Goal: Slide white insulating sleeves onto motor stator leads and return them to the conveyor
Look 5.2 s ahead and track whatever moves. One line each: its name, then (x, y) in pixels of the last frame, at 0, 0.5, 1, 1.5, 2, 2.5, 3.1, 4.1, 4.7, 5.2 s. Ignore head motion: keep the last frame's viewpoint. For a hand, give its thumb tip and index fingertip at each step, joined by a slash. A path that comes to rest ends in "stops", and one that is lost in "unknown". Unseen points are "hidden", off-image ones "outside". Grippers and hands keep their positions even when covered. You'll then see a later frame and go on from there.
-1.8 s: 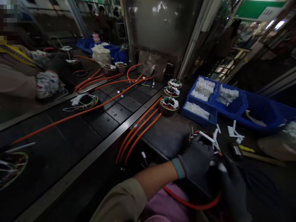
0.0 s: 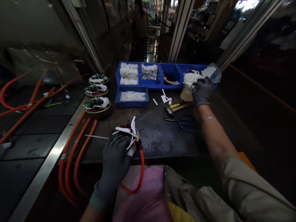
motor stator with orange cable: (125, 138) (128, 136) (126, 138) (127, 138) (127, 139) (126, 141) (125, 141) (125, 140) (124, 139) (127, 132)
thin white cable tie: hidden (205, 85) (144, 157) (136, 158) (137, 159) (132, 148) (133, 151) (137, 148) (126, 140) (120, 130)
left hand: (132, 145)/(132, 139) (136, 146)/(135, 143) (132, 150)/(137, 148) (135, 150)/(134, 138) (134, 151)/(134, 138) (130, 149)/(128, 133) (129, 151)/(136, 145) (132, 149)/(133, 149) (125, 147)/(123, 154) (116, 124)/(120, 128)
right hand: (195, 88)/(194, 85) (198, 86)/(199, 82) (162, 168)/(158, 165) (152, 170)/(143, 169) (154, 175)/(146, 172) (135, 151)/(133, 146) (132, 154)/(134, 152) (134, 150)/(129, 147) (134, 126)/(132, 127) (168, 101)/(166, 100)

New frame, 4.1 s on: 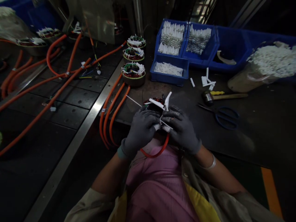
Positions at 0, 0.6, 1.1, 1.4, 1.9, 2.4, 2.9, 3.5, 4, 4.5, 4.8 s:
motor stator with orange cable: (154, 112) (155, 111) (159, 105) (155, 107) (154, 106) (152, 112) (153, 113) (155, 112) (153, 112) (153, 114) (152, 115)
thin white cable tie: (165, 124) (157, 112) (153, 101) (150, 103) (149, 102) (153, 106) (153, 107) (154, 105) (153, 105) (154, 107) (154, 107)
white insulating sleeve: hidden hidden (209, 82) (182, 99) (180, 100) (159, 127) hidden hidden hidden (151, 121) (153, 119)
left hand: (159, 123)/(160, 123) (155, 118)/(151, 125) (152, 92)/(152, 98) (135, 134)/(135, 132) (128, 154)/(130, 147) (97, 116)/(98, 104) (147, 124)/(156, 115) (162, 112)/(159, 110) (156, 112)/(155, 114) (161, 125)/(156, 117) (151, 135)/(159, 112)
right hand: (162, 124)/(157, 120) (168, 100)/(165, 101) (208, 83)/(205, 82) (185, 98)/(186, 91) (183, 101)/(180, 98) (161, 129)/(154, 123) (154, 137)/(148, 133) (171, 123)/(163, 122) (157, 127)/(154, 123) (160, 130)/(151, 124) (160, 123)/(154, 119)

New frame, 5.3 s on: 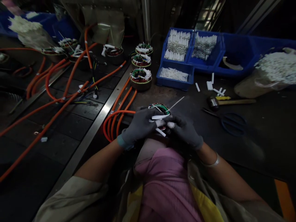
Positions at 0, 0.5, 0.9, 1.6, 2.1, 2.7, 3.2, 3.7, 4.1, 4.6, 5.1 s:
left hand: (164, 123)/(164, 118) (159, 133)/(162, 125) (160, 132)/(159, 129) (159, 133)/(164, 108) (159, 130)/(166, 111) (159, 135)/(166, 119) (164, 127)/(164, 121) (163, 125)/(163, 124) (166, 123)/(162, 121) (164, 120)/(160, 121) (161, 134)/(165, 120)
right hand: (167, 124)/(163, 122) (167, 124)/(164, 121) (166, 124)/(165, 121) (168, 132)/(162, 122) (162, 129)/(157, 119) (166, 122)/(165, 120) (166, 121)/(167, 119) (180, 123)/(174, 121) (174, 127)/(167, 126) (170, 128)/(164, 125) (165, 127)/(167, 123)

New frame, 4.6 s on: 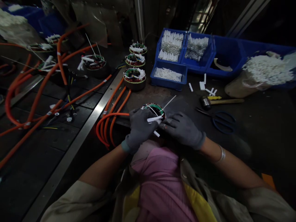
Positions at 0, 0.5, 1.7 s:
left hand: (158, 120)/(154, 121) (155, 133)/(159, 119) (161, 131)/(161, 126)

